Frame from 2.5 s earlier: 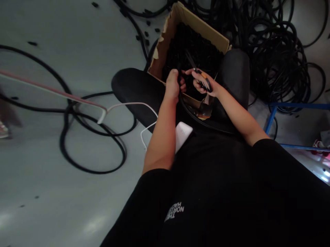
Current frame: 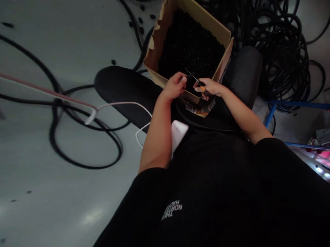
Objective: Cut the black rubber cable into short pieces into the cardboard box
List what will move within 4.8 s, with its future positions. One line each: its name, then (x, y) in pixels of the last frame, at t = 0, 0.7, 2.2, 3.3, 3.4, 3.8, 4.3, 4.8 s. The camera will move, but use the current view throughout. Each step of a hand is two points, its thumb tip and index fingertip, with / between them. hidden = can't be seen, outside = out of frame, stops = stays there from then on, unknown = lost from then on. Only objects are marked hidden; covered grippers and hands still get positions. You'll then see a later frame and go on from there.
left hand: (191, 74)/(187, 80) (189, 69)/(186, 82) (195, 77)/(188, 82) (196, 79)/(191, 87) (196, 75)/(190, 85) (197, 73)/(188, 78) (195, 74)/(189, 85) (197, 73)/(190, 87)
right hand: (191, 91)/(195, 87) (193, 93)/(196, 90) (193, 95)/(195, 90) (189, 95)/(192, 91) (187, 93)/(192, 89) (188, 83)/(189, 84) (188, 89)/(194, 88) (191, 90)/(195, 92)

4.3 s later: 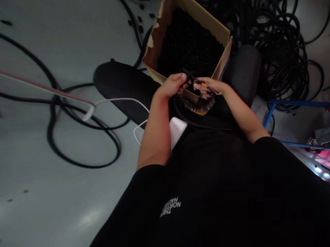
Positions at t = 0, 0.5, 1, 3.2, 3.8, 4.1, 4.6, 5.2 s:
scissors with black and orange handles: (199, 82) (200, 84) (200, 78) hidden (201, 75) (199, 75) (193, 75) (194, 77)
long black rubber cable: (185, 81) (186, 83) (185, 76) (184, 73) (180, 69) (180, 69) (176, 69) (177, 71)
left hand: (195, 72)/(189, 83) (196, 71)/(189, 85) (196, 73)/(187, 77) (196, 73)/(185, 72) (188, 63)/(181, 66) (188, 64)/(183, 67) (188, 62)/(183, 71) (175, 55)/(182, 66)
right hand: (187, 87)/(194, 87) (190, 88)/(194, 90) (187, 78)/(191, 83) unknown

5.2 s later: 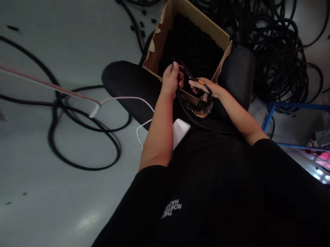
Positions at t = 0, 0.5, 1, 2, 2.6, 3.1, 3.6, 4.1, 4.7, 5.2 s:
scissors with black and orange handles: (195, 80) (198, 78) (198, 84) hidden (201, 86) (203, 82) (201, 80) (204, 75) (240, 111) outside
long black rubber cable: (178, 74) (179, 75) (182, 71) (189, 81) (191, 87) (180, 82) (180, 75) (175, 76) (159, 79) (154, 79)
left hand: (176, 59)/(183, 69) (178, 56)/(183, 69) (186, 60)/(183, 66) (195, 73)/(188, 77) (197, 84)/(190, 84) (186, 66)/(180, 74) (183, 59)/(182, 67) (177, 53)/(183, 66) (141, 64)/(142, 60) (148, 64)/(146, 61)
right hand: (181, 79)/(192, 88) (185, 77)/(194, 86) (186, 88)/(197, 88) unknown

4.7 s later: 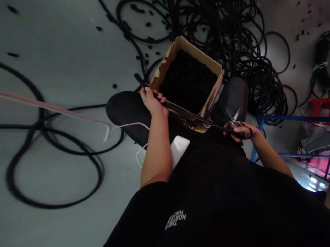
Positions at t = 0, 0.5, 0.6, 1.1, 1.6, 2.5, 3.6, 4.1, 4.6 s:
scissors with black and orange handles: (236, 124) outside outside (247, 127) (208, 103) (200, 101) stops
long black rubber cable: (164, 102) (166, 102) (169, 101) (163, 102) (182, 92) (184, 96) (181, 95) (190, 99) (184, 95)
left hand: (146, 89)/(148, 86) (153, 89)/(152, 87) (153, 89)/(153, 86) (151, 86)/(156, 85) (185, 87)/(178, 90) (189, 94)/(184, 97) (185, 92)/(181, 98) (195, 98)/(187, 99) (189, 92)/(183, 95)
right hand: (234, 130)/(225, 131) outside unknown

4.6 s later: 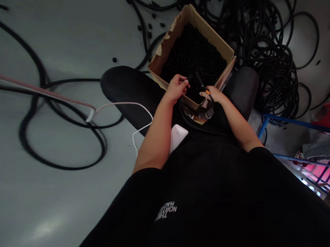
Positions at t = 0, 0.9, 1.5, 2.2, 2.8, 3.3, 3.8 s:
long black rubber cable: (188, 81) (189, 84) (189, 85) (189, 85) (186, 82) (190, 84) (194, 89)
left hand: (193, 79)/(187, 81) (196, 87)/(188, 85) (195, 88)/(188, 86) (194, 88)/(189, 86) (195, 81)/(186, 82) (197, 79)/(191, 84) (200, 89)/(190, 87)

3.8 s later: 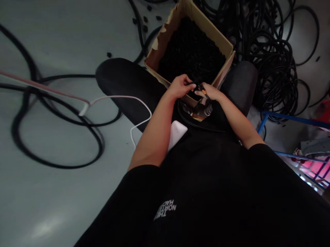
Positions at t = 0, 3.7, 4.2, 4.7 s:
scissors with black and orange handles: (202, 89) hidden (225, 121) (254, 129)
long black rubber cable: (192, 85) hidden (174, 87) (165, 86)
left hand: (199, 85)/(189, 83) (198, 81)/(200, 67) (165, 56)/(163, 64) (147, 60)/(159, 63)

